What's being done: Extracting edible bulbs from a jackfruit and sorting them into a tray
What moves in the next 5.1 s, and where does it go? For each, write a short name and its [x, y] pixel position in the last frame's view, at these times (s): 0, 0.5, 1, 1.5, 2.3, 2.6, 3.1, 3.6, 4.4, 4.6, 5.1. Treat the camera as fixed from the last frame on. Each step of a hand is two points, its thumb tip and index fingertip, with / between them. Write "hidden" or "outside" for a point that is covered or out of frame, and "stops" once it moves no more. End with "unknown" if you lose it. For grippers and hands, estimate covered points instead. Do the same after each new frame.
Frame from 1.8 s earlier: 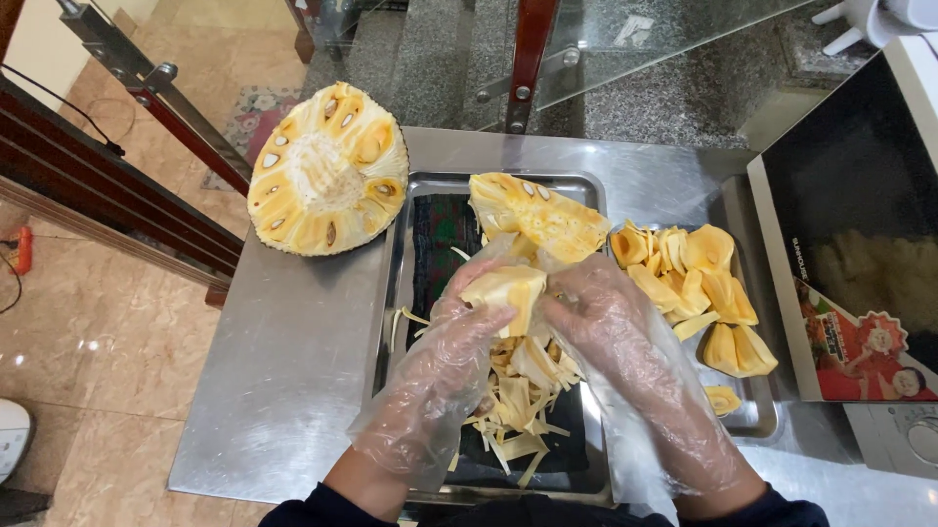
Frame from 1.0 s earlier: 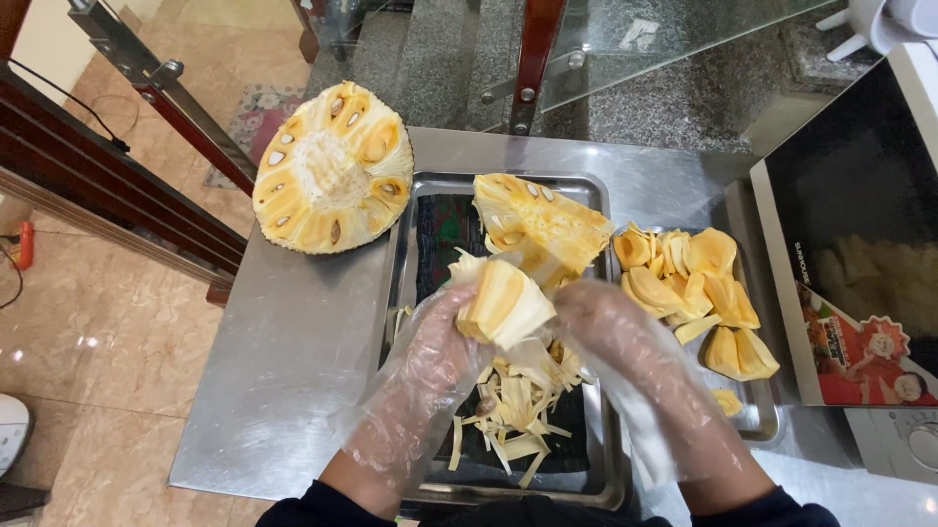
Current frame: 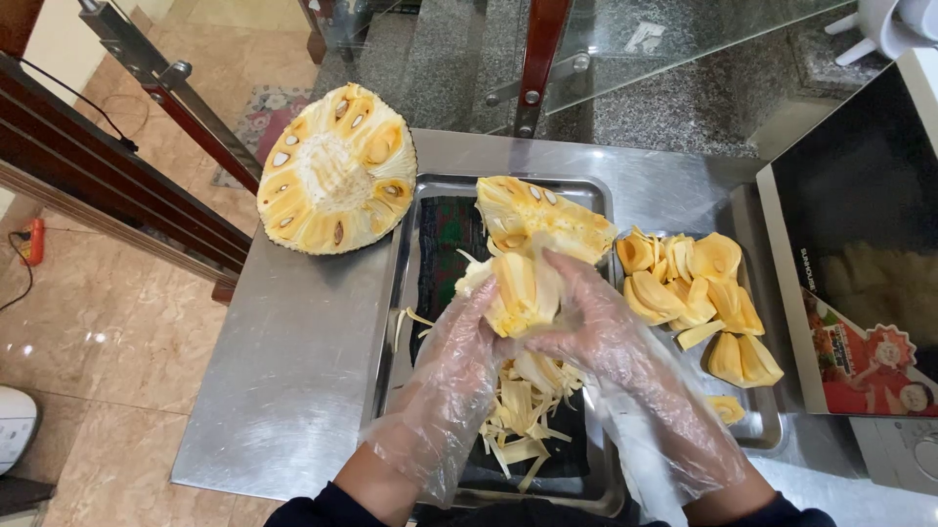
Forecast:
yellow jackfruit bulb with pale fibers: [522, 293] [522, 308] [528, 317] [517, 319] [521, 321] [524, 323] [527, 341] [497, 308] [484, 297] [495, 299] [508, 308]
left hand: [498, 285]/[508, 276] [514, 291]/[493, 263] [509, 303]/[507, 277] [504, 300]/[504, 299] [530, 324]/[512, 299] [528, 327]/[514, 306] [513, 318]/[510, 316] [461, 281]/[476, 282] [449, 277]/[479, 271] [457, 273]/[490, 267] [477, 275]/[500, 278]
right hand: [533, 336]/[548, 258] [530, 303]/[530, 281] [540, 299]/[540, 293] [550, 309]/[543, 288] [554, 337]/[559, 329] [558, 329]/[551, 323] [568, 328]/[559, 314] [595, 296]/[598, 283] [546, 321]/[536, 293] [544, 313]/[534, 275] [552, 322]/[539, 287]

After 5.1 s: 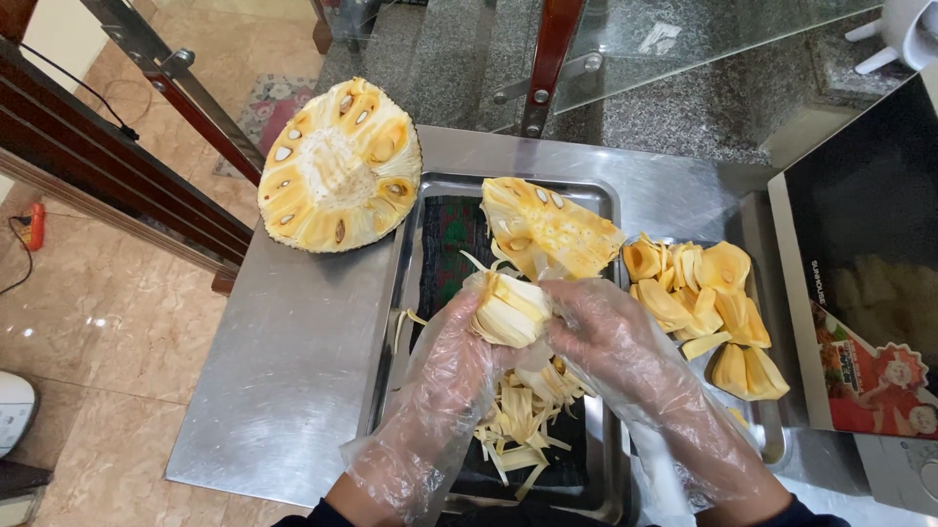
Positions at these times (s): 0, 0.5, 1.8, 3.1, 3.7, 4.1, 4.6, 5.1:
yellow jackfruit bulb with pale fibers: [510, 310] [511, 320] [515, 325] [521, 336] stops
left hand: [479, 276]/[503, 279] [482, 283]/[503, 292] [494, 279]/[517, 299] [506, 314]/[518, 308] [505, 310]/[521, 308] [513, 309]/[520, 317] [490, 319]/[506, 314] [511, 315]/[511, 317]
right hand: [554, 325]/[542, 290] [572, 323]/[544, 306] [558, 326]/[550, 308] [559, 339]/[552, 312] [558, 339]/[550, 313] [560, 332]/[550, 304] [553, 339]/[547, 317] [551, 334]/[547, 323]

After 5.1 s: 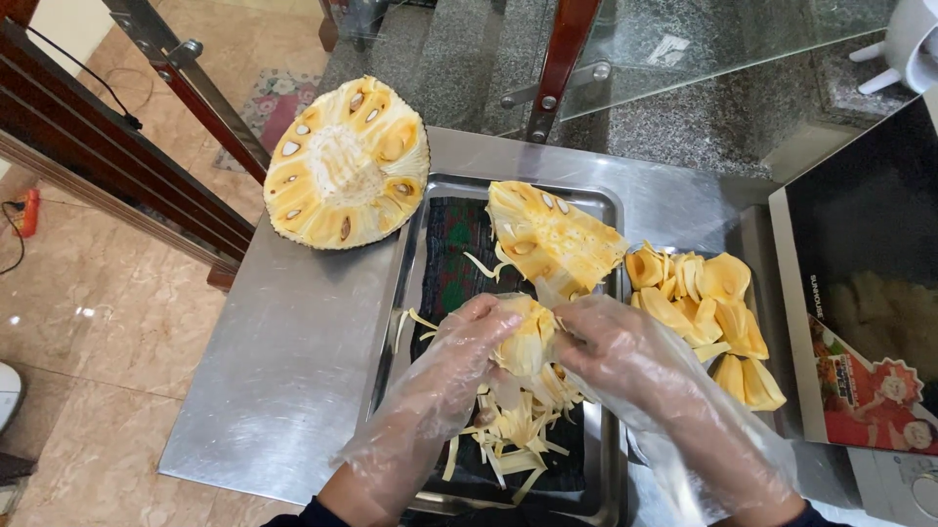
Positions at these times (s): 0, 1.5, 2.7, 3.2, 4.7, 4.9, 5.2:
yellow jackfruit bulb with pale fibers: [526, 337] [497, 326] [513, 334] [511, 338] [523, 347] stops
left hand: [519, 315]/[518, 318] [456, 303]/[501, 278] [472, 354]/[507, 288] [473, 336]/[510, 293] [503, 326]/[525, 322] [501, 334]/[522, 319] [495, 349]/[521, 313]
right hand: [556, 337]/[552, 325] [588, 291]/[588, 284] [558, 353]/[564, 329] [559, 358]/[552, 334] [557, 358]/[554, 345] [557, 355]/[551, 336] [555, 349]/[559, 345]

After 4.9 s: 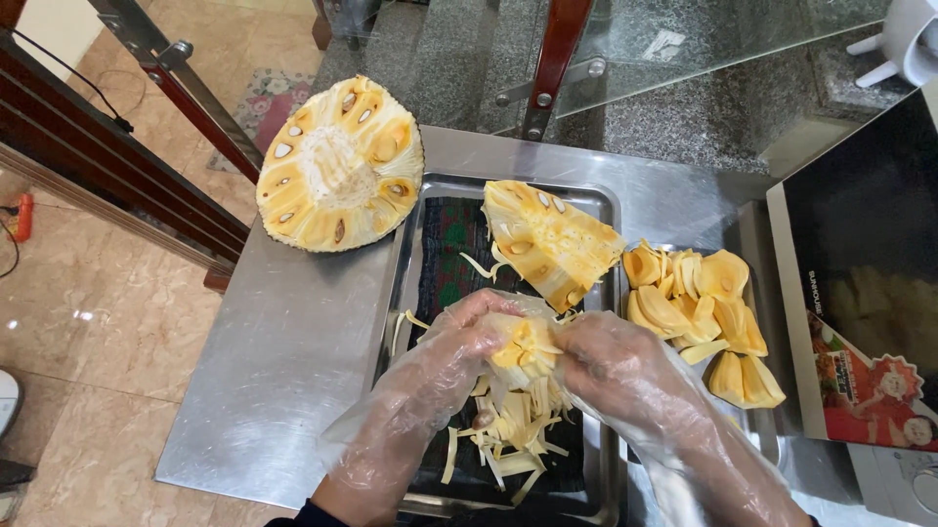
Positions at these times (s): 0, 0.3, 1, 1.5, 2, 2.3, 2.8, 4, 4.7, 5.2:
yellow jackfruit bulb with pale fibers: [523, 350] [524, 345] [524, 343] [493, 345] [508, 329] [493, 309] [490, 300] [585, 308] [569, 320] [507, 314]
left hand: [499, 338]/[521, 322] [493, 353]/[519, 315] [491, 354]/[520, 311] [451, 335]/[488, 311] [481, 326]/[492, 298] [453, 301]/[487, 272] [438, 282]/[488, 271] [469, 242]/[504, 283] [532, 338]/[532, 278] [488, 313]/[531, 295]
right hand: [557, 358]/[550, 339] [555, 351]/[558, 347] [559, 334]/[569, 337] [569, 323]/[566, 336] [544, 350]/[544, 328] [536, 355]/[565, 364] [559, 336]/[563, 344] [568, 328]/[579, 249] [583, 334]/[568, 286] [546, 317]/[585, 239]

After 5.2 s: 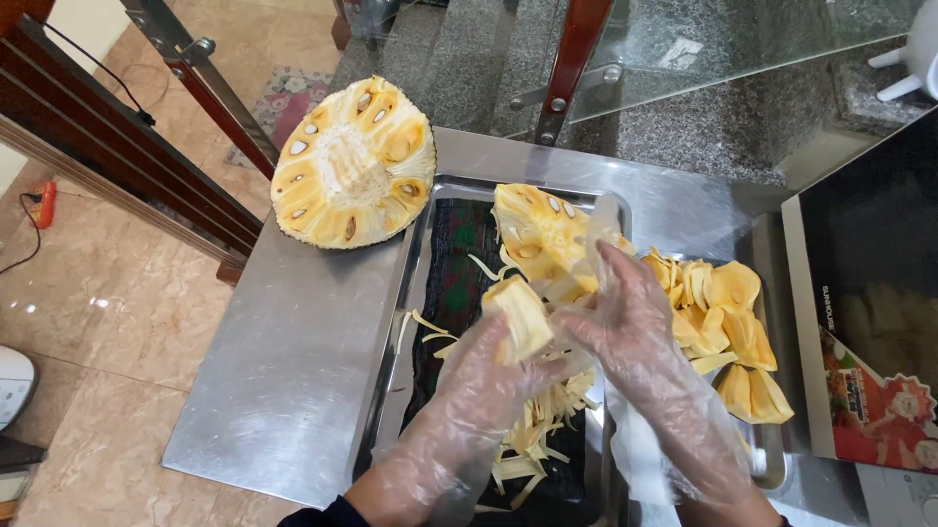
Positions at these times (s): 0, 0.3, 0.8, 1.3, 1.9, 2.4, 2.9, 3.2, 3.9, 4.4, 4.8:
yellow jackfruit bulb with pale fibers: [517, 316] [476, 301] [469, 312] [420, 289] [503, 300] [509, 304] [510, 314] [514, 318] [518, 320] [486, 301] [487, 304]
left hand: [499, 314]/[542, 298] [439, 284]/[541, 290] [429, 295]/[539, 292] [396, 291]/[449, 269] [464, 297]/[475, 276] [487, 309]/[487, 286] [505, 318]/[497, 291] [510, 317]/[502, 296] [511, 320]/[498, 289] [477, 309]/[466, 272] [472, 328]/[470, 278]
right hand: [556, 320]/[599, 243] [588, 317]/[592, 295] [594, 292]/[559, 272] [565, 330]/[560, 315] [553, 349]/[556, 294] [539, 343]/[551, 299] [551, 346]/[548, 307] [552, 343]/[550, 314] [556, 326]/[551, 310] [555, 329]/[576, 335] [563, 337]/[567, 334]

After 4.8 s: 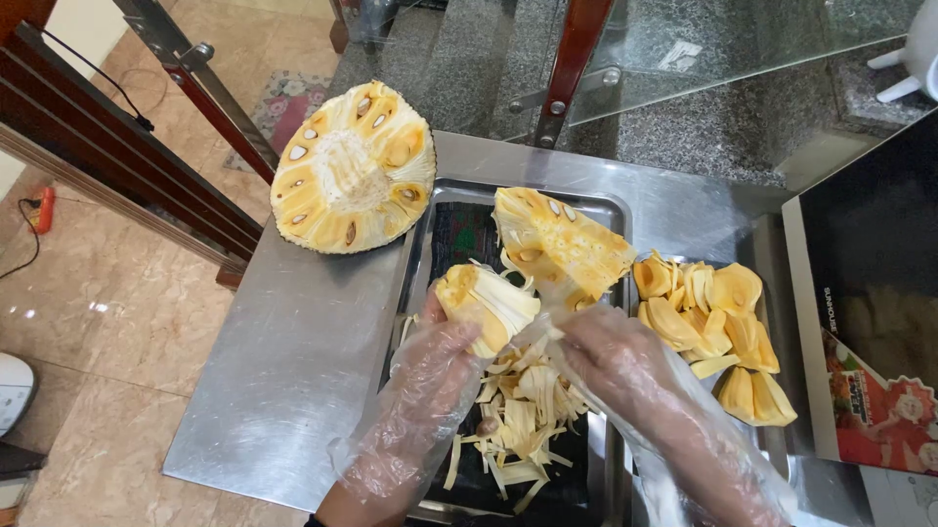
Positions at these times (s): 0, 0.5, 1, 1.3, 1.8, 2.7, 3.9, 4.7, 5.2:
yellow jackfruit bulb with pale fibers: [485, 307] [494, 310] [512, 327] [519, 330] [525, 333] [530, 335] [523, 331] [495, 315] [489, 311]
left hand: [470, 331]/[467, 281] [486, 337]/[475, 275] [536, 368]/[512, 289] [543, 371]/[520, 298] [533, 369]/[522, 301] [544, 366]/[520, 305] [555, 378]/[521, 287] [502, 349]/[484, 279] [481, 307]/[477, 272]
right hand: [561, 339]/[565, 336] [578, 332]/[586, 344] [554, 346]/[557, 306] [559, 342]/[557, 314] [564, 335]/[565, 313] [563, 338]/[556, 315] [563, 333]/[552, 305] [582, 324]/[581, 312] [608, 310]/[609, 301]

